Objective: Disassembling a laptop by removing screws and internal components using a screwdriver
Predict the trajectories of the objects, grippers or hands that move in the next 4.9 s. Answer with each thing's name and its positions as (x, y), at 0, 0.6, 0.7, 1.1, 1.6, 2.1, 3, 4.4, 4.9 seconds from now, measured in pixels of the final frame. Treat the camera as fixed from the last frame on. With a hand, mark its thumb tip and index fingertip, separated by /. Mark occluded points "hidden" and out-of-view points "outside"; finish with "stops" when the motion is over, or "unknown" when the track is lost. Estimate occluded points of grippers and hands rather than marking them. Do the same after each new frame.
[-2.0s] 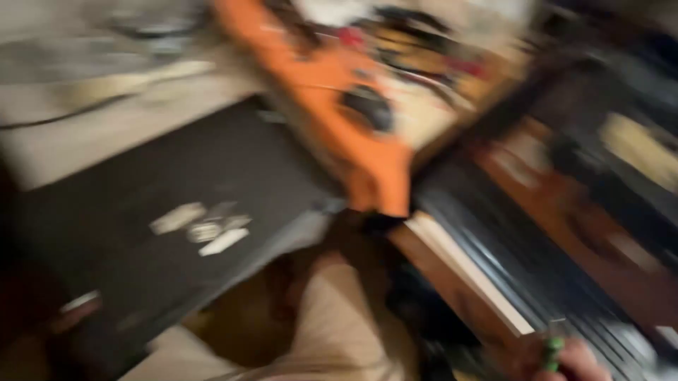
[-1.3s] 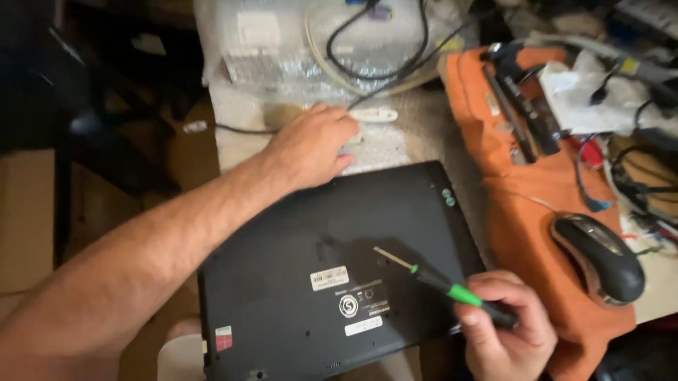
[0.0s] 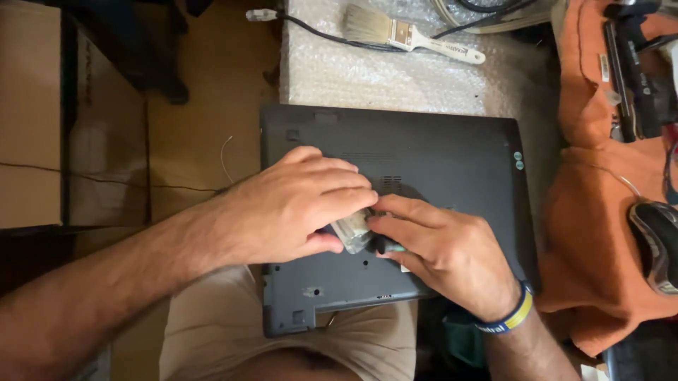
green and black screwdriver: (388, 247) (367, 250) (367, 250) (396, 268) (439, 303) (441, 292) (456, 258) (471, 249) (473, 244)
clear plastic clamshell screw case: (353, 230) (342, 227) (343, 225) (353, 240) (384, 274) (391, 272) (408, 253) (387, 215) (386, 218)
left hand: (338, 255)/(370, 200) (338, 252)/(362, 203) (338, 256)/(363, 204) (353, 275)/(354, 221) (391, 308)/(417, 263) (398, 306)/(420, 261) (413, 279)/(419, 241) (350, 187)/(388, 163) (342, 193)/(371, 169)
right hand: (383, 251)/(371, 222) (364, 249)/(355, 230) (360, 257)/(356, 231) (374, 271)/(384, 238) (406, 298)/(395, 289) (408, 285)/(399, 274) (422, 254)/(414, 266) (435, 244)/(438, 236) (438, 242)/(440, 232)

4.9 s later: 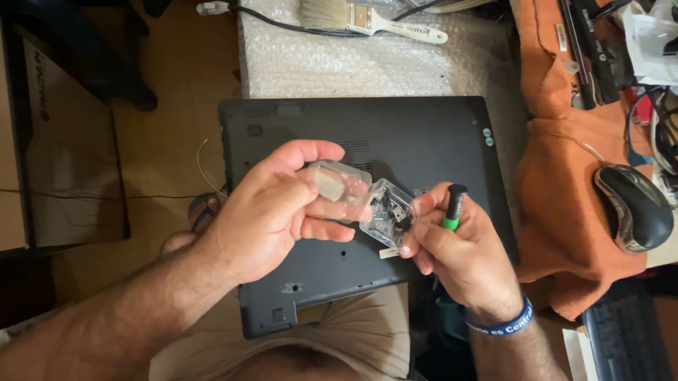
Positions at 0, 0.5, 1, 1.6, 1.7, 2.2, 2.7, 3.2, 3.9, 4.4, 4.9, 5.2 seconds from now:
green and black screwdriver: (450, 222) (431, 227) (486, 233) (503, 260) (502, 259) (534, 273) (478, 229) (450, 219) (455, 212) (471, 222) (478, 235) (476, 256)
clear plastic clamshell screw case: (363, 205) (353, 183) (345, 170) stops
small USB dongle: (400, 215) (375, 205) (389, 151) stops
left hand: (314, 184)/(342, 157) (330, 154)/(355, 126) (345, 156)/(343, 126) (357, 186)/(352, 205) (358, 192)/(354, 207) (378, 155)/(389, 148) (390, 140)/(382, 136) (326, 176)/(335, 182) (343, 207)/(338, 213) (373, 216)/(353, 220) (359, 222)/(338, 243) (343, 232)/(320, 257)
right hand: (417, 224)/(417, 214) (405, 233)/(399, 210) (450, 228)/(447, 211) (466, 251)/(464, 231) (464, 250)/(462, 230) (530, 253)/(499, 235) (504, 241)/(500, 225) (464, 221)/(468, 215) (470, 213)/(472, 209) (499, 221)/(490, 218) (515, 245)/(499, 227) (508, 282)/(499, 247)

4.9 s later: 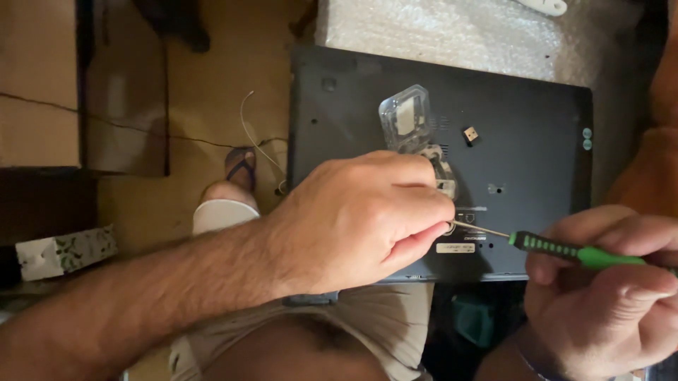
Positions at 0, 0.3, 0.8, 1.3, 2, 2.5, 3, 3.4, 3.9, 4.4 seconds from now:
green and black screwdriver: (588, 256) (584, 281) (564, 264) (497, 315) (362, 334) (347, 329) (332, 332) (329, 328) (315, 330) (311, 333)
black laptop: (440, 175) (440, 175) (440, 175) (440, 175) (440, 175) (440, 175) (440, 175) (440, 175) (427, 175) (425, 175)
left hand: (437, 210)/(410, 230) (422, 220)/(390, 243) (379, 229)/(347, 259) (322, 307)/(324, 262) (309, 294)/(270, 313) (311, 294)/(278, 308) (310, 290)/(277, 307) (310, 286)/(286, 310) (306, 286)/(276, 310) (304, 286)/(283, 310)
right hand: (660, 284)/(609, 250) (643, 328)/(610, 275) (572, 282)/(556, 243) (500, 329)/(571, 317) (360, 360)/(394, 340) (349, 355)/(376, 327) (334, 360)/(355, 330) (312, 341)/(395, 350) (303, 354)/(332, 321) (303, 346)/(352, 338)

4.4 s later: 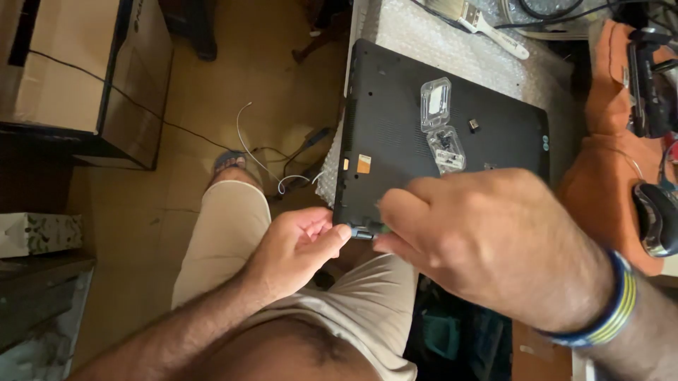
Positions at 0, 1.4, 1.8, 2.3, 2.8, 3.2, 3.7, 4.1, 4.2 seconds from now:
green and black screwdriver: (386, 226) hidden (415, 131) (536, 155) (536, 152) (557, 170) (576, 204) (560, 215) (563, 216)
black laptop: (440, 153) (448, 122) (451, 126) (458, 132) stops
left hand: (345, 230)/(324, 252) (344, 171)/(327, 193) (346, 167)/(329, 191) (328, 178)/(320, 198) (334, 150)/(337, 128) (474, 153)/(479, 127) (485, 155)/(497, 150) (479, 160)/(483, 159) (480, 161)/(485, 160)
right hand: (376, 241)/(421, 224) (364, 156)/(405, 127) (411, 150)/(442, 123) (553, 158)/(560, 158) (540, 157)/(548, 156) (583, 177)/(579, 177) (601, 220)/(595, 213) (579, 231)/(580, 227) (582, 233)/(581, 228)

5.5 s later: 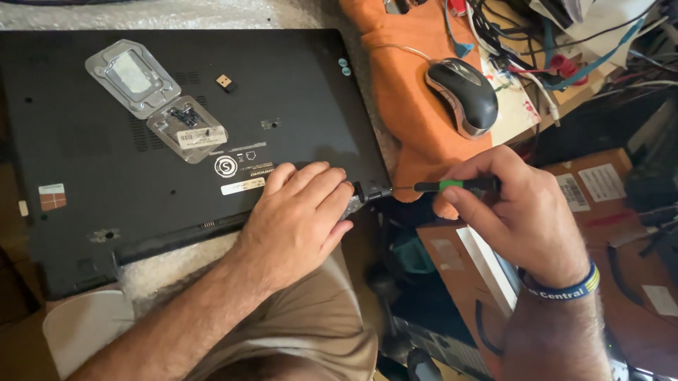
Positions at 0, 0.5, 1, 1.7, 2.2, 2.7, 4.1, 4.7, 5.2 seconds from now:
green and black screwdriver: (445, 185) (441, 183) (435, 181) (424, 174) (423, 174) (422, 175) (424, 169) (438, 171) (312, 224)
left hand: (348, 227)/(345, 194) (346, 224)/(345, 190) (344, 221)/(345, 189) (341, 219)/(338, 197) (344, 220)/(348, 192) (342, 222)/(348, 191) (313, 236)/(310, 185) (282, 266)/(263, 201) (220, 264)/(202, 218)
right hand: (449, 194)/(463, 182) (447, 191)/(459, 179) (439, 190)/(447, 173) (411, 187)/(447, 159) (413, 179)/(441, 162) (408, 192)/(435, 164) (413, 184)/(440, 159) (428, 200)/(443, 168) (329, 223)/(290, 186)

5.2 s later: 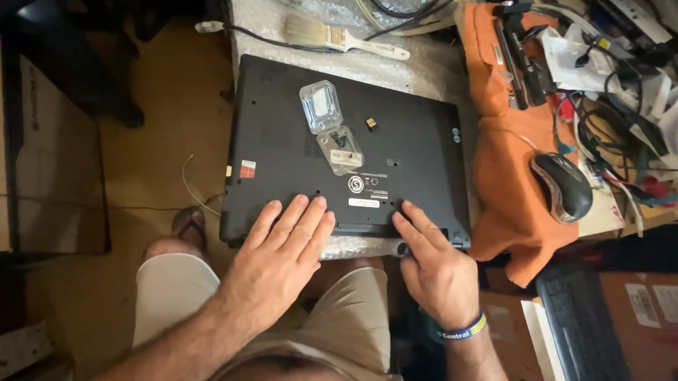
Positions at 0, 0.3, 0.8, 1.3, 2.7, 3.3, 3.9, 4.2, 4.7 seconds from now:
green and black screwdriver: (404, 250) (400, 250) (420, 245) (425, 242) (400, 170) (410, 171) (427, 177) (431, 183) (452, 217)
left hand: (318, 257)/(330, 216) (315, 245)/(331, 216) (317, 267)/(306, 201) (304, 264)/(281, 192) (277, 191)/(277, 160) (342, 170)/(340, 150) (351, 148)/(351, 150) (354, 150)/(358, 148) (340, 178)/(338, 190)
right hand: (416, 254)/(397, 213) (412, 258)/(394, 215) (427, 251)/(419, 212) (429, 253)/(424, 211) (417, 175)/(416, 168) (433, 176)/(424, 168) (451, 183)/(442, 174) (456, 192)/(448, 180) (476, 226)/(473, 218)

